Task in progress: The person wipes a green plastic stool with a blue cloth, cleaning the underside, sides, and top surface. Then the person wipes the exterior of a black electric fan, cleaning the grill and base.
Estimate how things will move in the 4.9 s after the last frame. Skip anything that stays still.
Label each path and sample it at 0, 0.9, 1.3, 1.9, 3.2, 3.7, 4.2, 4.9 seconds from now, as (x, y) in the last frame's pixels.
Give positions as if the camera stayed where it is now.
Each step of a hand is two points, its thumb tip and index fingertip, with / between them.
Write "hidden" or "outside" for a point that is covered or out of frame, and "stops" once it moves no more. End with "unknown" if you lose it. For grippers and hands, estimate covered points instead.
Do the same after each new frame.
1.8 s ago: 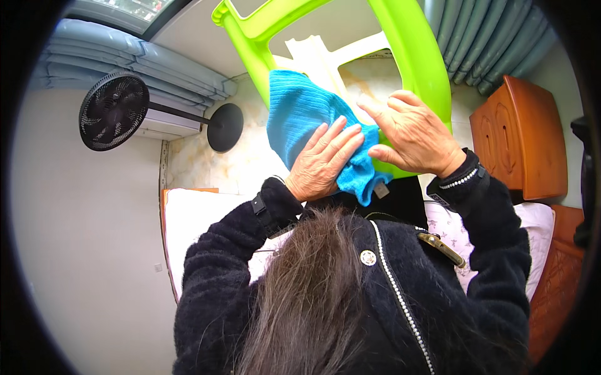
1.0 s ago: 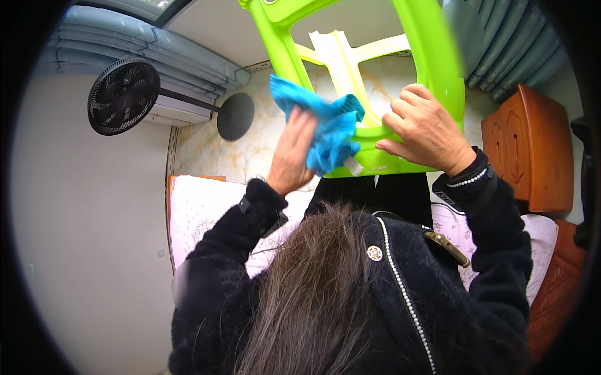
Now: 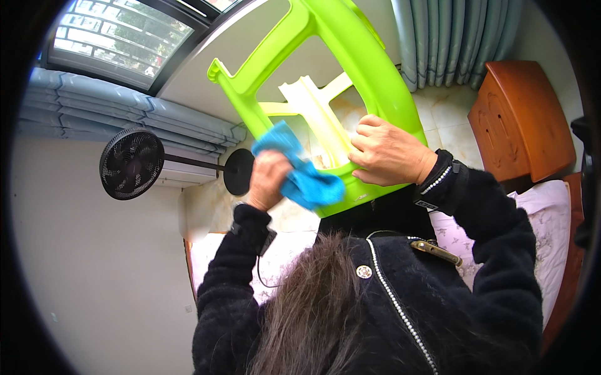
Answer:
green plastic stool: (329, 103) (330, 110) (321, 107) (320, 104) (330, 119) (330, 121) (329, 121) (332, 126)
blue cloth: (297, 169) (276, 117) (288, 133) (260, 117) (276, 148) (275, 164) (278, 159) (256, 92)
left hand: (291, 176)/(289, 165) (278, 131)/(261, 111) (291, 151)/(269, 128) (277, 125)/(258, 112) (273, 145)/(281, 137) (274, 165)/(280, 155) (270, 160)/(279, 150) (284, 97)/(273, 85)
right hand: (360, 172)/(366, 159) (374, 171)/(377, 159) (376, 169)/(372, 157) (374, 171)/(364, 158) (361, 198)/(361, 182) (418, 94)/(392, 100) (406, 107)/(385, 122) (361, 113)/(351, 125)

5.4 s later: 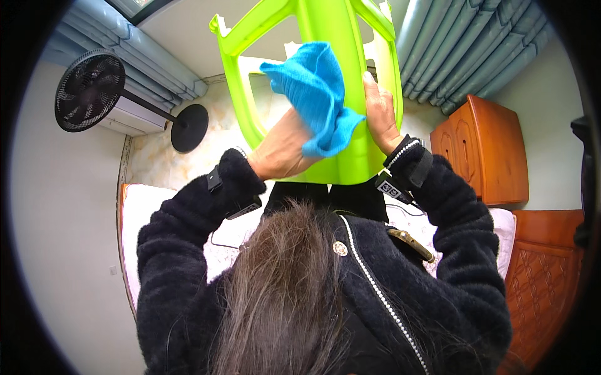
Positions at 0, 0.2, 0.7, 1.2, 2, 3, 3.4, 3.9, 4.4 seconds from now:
green plastic stool: (324, 84) (322, 84) (312, 80) (308, 82) (312, 83) (315, 84) (308, 87) (313, 88) (308, 83)
blue cloth: (315, 96) (303, 36) (246, 10) (220, 47) (219, 50) (282, 7) (224, 46) (235, 43) (251, 25)
left hand: (334, 143)/(343, 122) (328, 84)/(334, 56) (244, 2)/outside (225, 54)/(214, 33) (233, 63)/(220, 47) (302, 38)/(277, 2) (237, 60)/(224, 42) (239, 48)/(228, 34) (270, 42)/(257, 21)
right hand: (367, 72)/(349, 82) (364, 82)/(350, 94) (370, 100)/(352, 117) (392, 107)/(371, 127) (388, 107)/(370, 126) (383, 110)/(365, 129) (377, 105)/(361, 124) (381, 108)/(364, 127) (371, 109)/(353, 126)

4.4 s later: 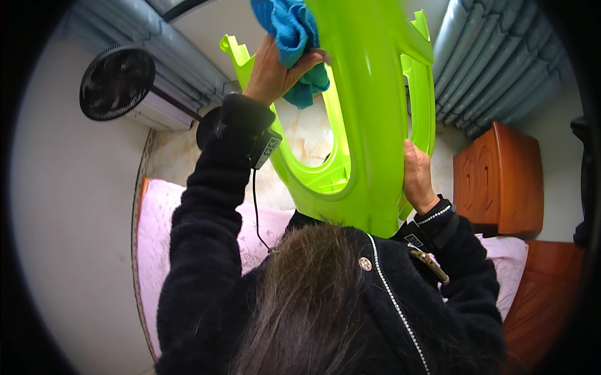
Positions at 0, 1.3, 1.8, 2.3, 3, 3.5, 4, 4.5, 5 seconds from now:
green plastic stool: (347, 108) (359, 100) (353, 106) (354, 111) (350, 109) (357, 102) (350, 109) (371, 112) (380, 107)
blue cloth: (294, 42) (312, 47) (339, 104) (350, 158) (356, 180) (371, 132) (297, 129) (309, 126) (340, 113)
left hand: (313, 62)/(300, 39) (332, 79)/(337, 52) (315, 135)/(333, 110) (338, 179)/(344, 168) (342, 205)/(360, 188) (363, 168)/(367, 128) (313, 149)/(307, 129) (314, 136)/(314, 120) (343, 134)/(342, 115)
right hand: (407, 141)/(387, 155) (358, 119)/(355, 133) (336, 153)/(343, 149) (347, 156)/(346, 147) (359, 140)/(357, 135) (388, 108)/(381, 112) (399, 99)/(390, 101) (435, 101)/(420, 99) (440, 105)/(424, 101)

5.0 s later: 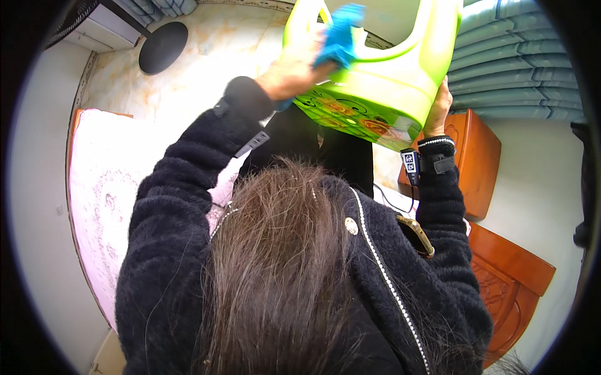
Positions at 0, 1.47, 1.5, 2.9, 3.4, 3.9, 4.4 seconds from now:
green plastic stool: (376, 52) (347, 35) (347, 36) (337, 20) (328, 18) (331, 23) (330, 28)
blue cloth: (338, 42) (349, 66) (355, 68) (346, 53) outside outside outside
left hand: (334, 67)/(338, 45) (345, 87)/(345, 69) (347, 88)/(348, 69) (337, 68)/(347, 57) outside (301, 5)/outside (322, 23)/outside
right hand: (444, 76)/(425, 64) (448, 95)/(445, 73) (435, 97)/(428, 70) (379, 76)/(380, 85) (370, 104)/(375, 96) (372, 107)/(379, 99) (383, 84)/(386, 84)

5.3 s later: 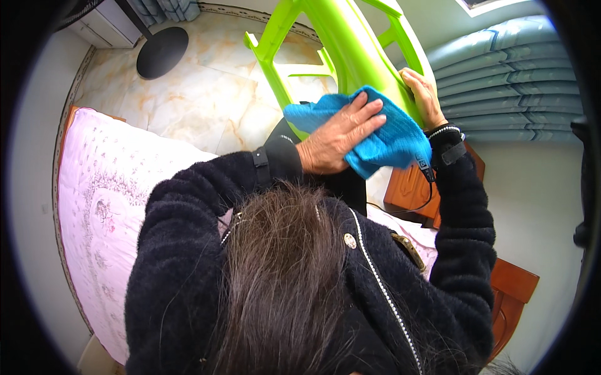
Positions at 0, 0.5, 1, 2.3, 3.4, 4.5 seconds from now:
green plastic stool: (352, 61) (347, 66) (352, 74) (353, 83) (356, 83) (346, 86)
blue cloth: (376, 129) (371, 113) (329, 150) (339, 95) (286, 87) (296, 119)
left hand: (368, 155)/(387, 117) (367, 138)/(384, 102) (318, 143)/(330, 134) (358, 128)/(361, 107) (289, 104)/(293, 103) (308, 141)/(320, 134)

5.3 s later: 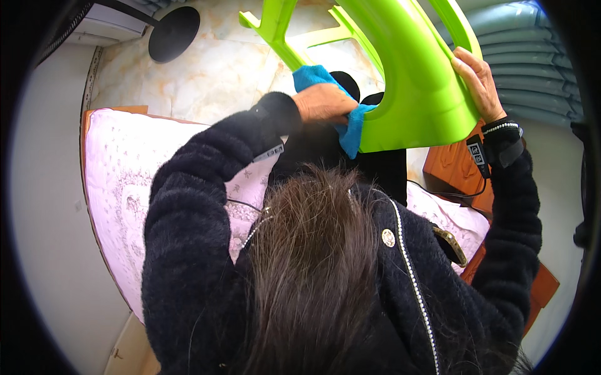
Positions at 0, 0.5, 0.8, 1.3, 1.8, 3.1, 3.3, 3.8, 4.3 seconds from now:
green plastic stool: (380, 61) (381, 62) (387, 72) (367, 71) (386, 64) (395, 49) (384, 50) (382, 49) (380, 48)
blue cloth: (336, 103) (304, 76) (322, 90) (331, 85) (330, 53) (321, 87) outside outside (396, 11)
left hand: (346, 121)/(347, 112) (304, 84)/(302, 69) (318, 87)/(310, 69) (331, 80)/(316, 64) (326, 45)/(321, 23) (310, 74)/(309, 63) outside outside outside
right hand: (452, 59)/(454, 71) (461, 60)/(457, 66) (491, 69)/(480, 49) (419, 93)/(420, 77) (425, 82)/(429, 86) (395, 108)/(411, 118) (374, 134)/(399, 129) (373, 132)/(388, 129) (371, 130)/(386, 128)

